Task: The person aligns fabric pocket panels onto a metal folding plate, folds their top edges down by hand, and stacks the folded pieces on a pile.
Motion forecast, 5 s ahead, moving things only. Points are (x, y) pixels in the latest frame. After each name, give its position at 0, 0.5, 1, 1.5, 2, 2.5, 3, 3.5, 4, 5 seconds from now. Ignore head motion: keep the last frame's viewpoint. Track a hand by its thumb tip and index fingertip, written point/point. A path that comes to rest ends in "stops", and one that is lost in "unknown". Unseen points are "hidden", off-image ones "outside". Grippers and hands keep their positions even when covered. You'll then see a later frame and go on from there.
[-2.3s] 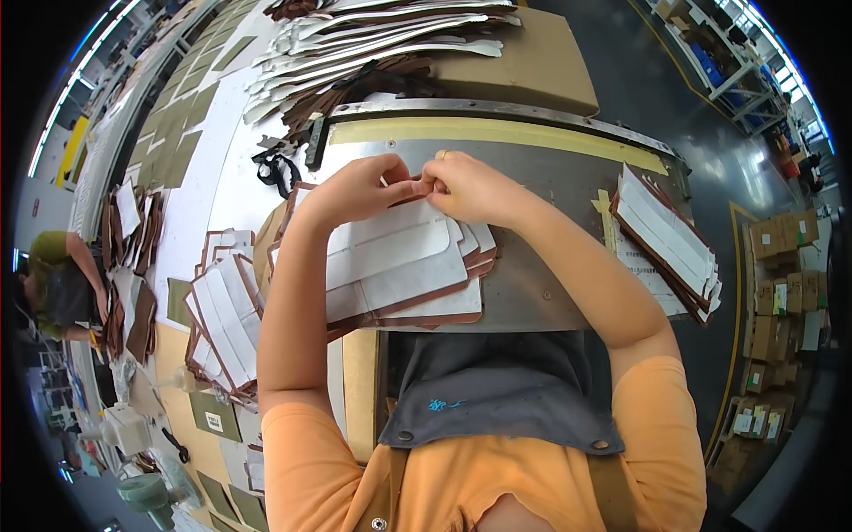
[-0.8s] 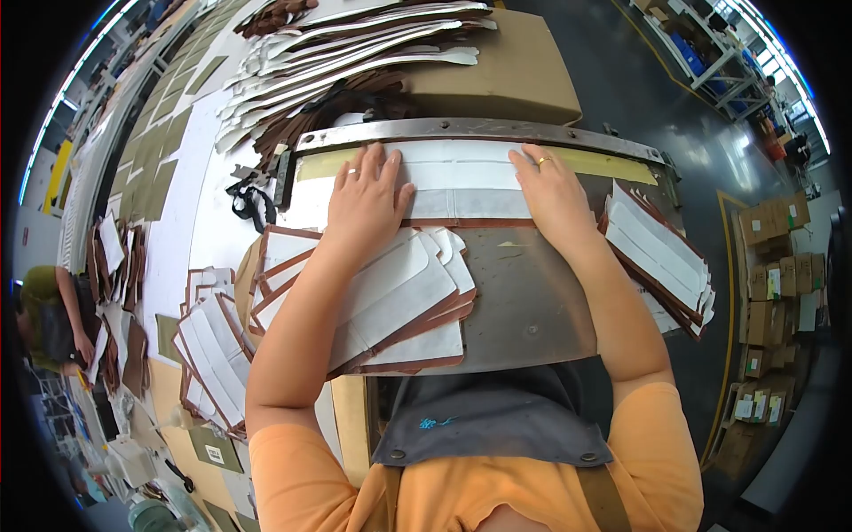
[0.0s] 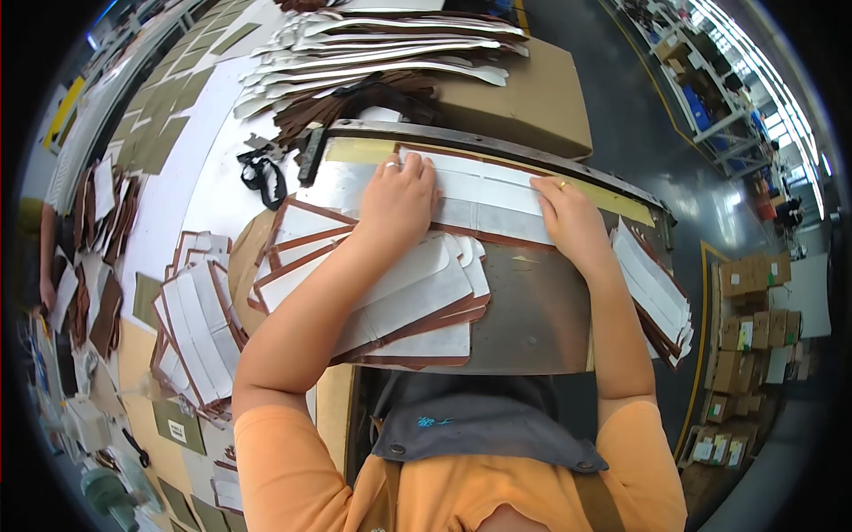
white fabric panel with brown edges: (471, 198) (467, 206) (489, 170) (477, 193) (479, 193) (473, 191) (478, 192) (480, 189) (655, 289) (653, 295)
white fabric panel with brown edges: (383, 293) (383, 293) (383, 293) (383, 293) (383, 293) (383, 293) (383, 293) (383, 293) (377, 288) (474, 205)
left hand: (433, 190)/(426, 163) (426, 186)/(414, 140) (438, 176)/(443, 151) (441, 200)/(439, 170) (451, 197)/(447, 163) (448, 198)/(446, 163) (446, 190)/(419, 149) (447, 181)/(439, 148) (409, 232)/(406, 210) (401, 155)/(393, 119)
right hand: (542, 200)/(533, 182) (457, 173)/(460, 156) (537, 210)/(529, 220) (526, 205)/(524, 180) (533, 201)/(529, 178) (464, 168)/(457, 148) (527, 178)/(528, 175) (564, 192)/(558, 168) (725, 294)/(724, 278) (559, 173)/(556, 171)

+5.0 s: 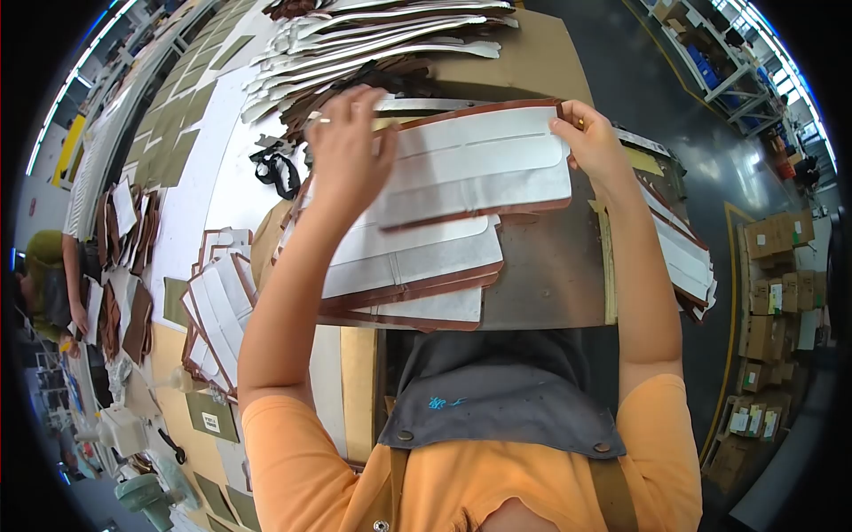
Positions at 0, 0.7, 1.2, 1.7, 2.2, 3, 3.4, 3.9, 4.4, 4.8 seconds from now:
left hand: (390, 125)/(379, 94) (440, 152)/(435, 123) (439, 154)/(435, 129) (435, 156)/(432, 134) (428, 154)/(417, 122) (427, 156)/(424, 134) (433, 157)/(431, 128) (439, 153)/(435, 127) (436, 159)/(433, 131) (439, 152)/(413, 122)
right hand: (547, 123)/(546, 122) (539, 158)/(540, 137) (551, 166)/(538, 138) (519, 146)/(508, 127) (483, 137)/(480, 125) (500, 189)/(508, 203) (520, 161)/(518, 138) (523, 159)/(519, 134) (464, 134)/(454, 115) (481, 134)/(468, 126)

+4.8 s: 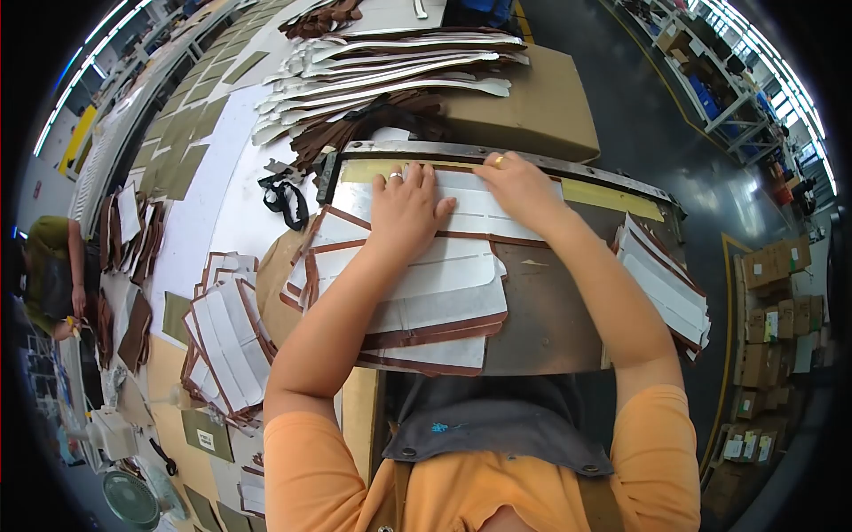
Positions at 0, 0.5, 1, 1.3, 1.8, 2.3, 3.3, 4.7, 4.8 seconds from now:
white fabric panel with brown edges: (482, 203) (492, 209) (664, 285) stops
white fabric panel with brown edges: (415, 289) (415, 289) (414, 283) (415, 282) (411, 276) (478, 202) (480, 203) (513, 130) (535, 134)
left hand: (450, 199)/(426, 167) (443, 187)/(424, 159) (439, 237)/(434, 228) (436, 233)/(434, 225) (445, 326)/(460, 319) (448, 261)/(451, 228) (443, 204)/(436, 173) (419, 163)/(405, 125) (434, 174)/(430, 143)
right hand: (492, 183)/(480, 173) (561, 197)/(562, 175) (712, 258)/(715, 241) (483, 235)/(482, 209) (495, 234)/(493, 227) (555, 176)/(561, 170) (546, 209)/(536, 186) (551, 151)/(546, 145) (555, 171)/(546, 174)

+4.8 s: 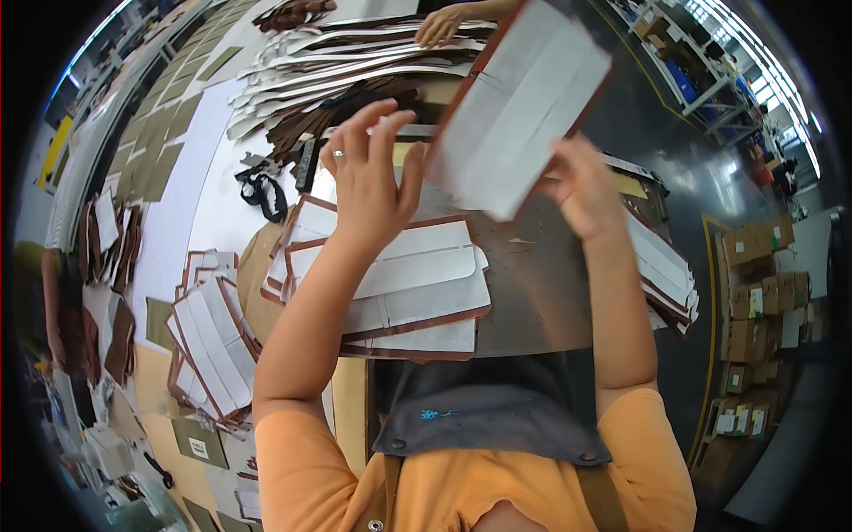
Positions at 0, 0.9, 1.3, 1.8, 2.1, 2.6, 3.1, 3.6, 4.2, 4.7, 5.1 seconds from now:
white fabric panel with brown edges: (519, 109) (459, 181) (462, 186) (455, 186) (459, 184) (480, 180) (647, 245) stops
white fabric panel with brown edges: (397, 277) (397, 277) (397, 277) (397, 277) (397, 277) (397, 277) (397, 277) (390, 276) (439, 214) (450, 174) (455, 183)
left hand: (418, 152)/(413, 120) (433, 187)/(428, 158) (434, 189)/(429, 161) (433, 187)/(412, 144) (433, 190)/(399, 152) (396, 159)/(374, 135) (411, 208)/(410, 190) (389, 209)/(395, 185) (351, 183)/(340, 159) (411, 182)/(407, 159) (419, 190)/(406, 166)
right hand: (541, 146)/(531, 150) (517, 187)/(515, 162) (512, 185)/(509, 163) (438, 164)/(426, 153) (503, 163)/(496, 159) (587, 180)/(585, 156) (607, 219)/(602, 200) (471, 204)/(472, 197) (505, 157)/(509, 154) (530, 147)/(532, 144) (515, 186)/(511, 165)

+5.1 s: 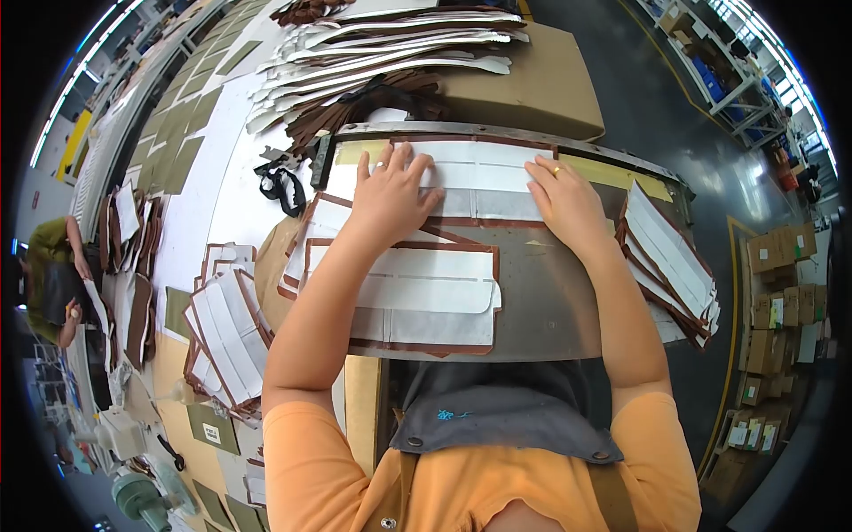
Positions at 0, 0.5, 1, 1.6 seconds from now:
left hand: (435, 188)/(422, 163) (445, 185)/(434, 150) (445, 186)/(434, 157) (421, 176)/(418, 144)
right hand: (534, 186)/(531, 164) (543, 186)/(539, 162) (551, 190)/(541, 166) (436, 159)/(426, 141)

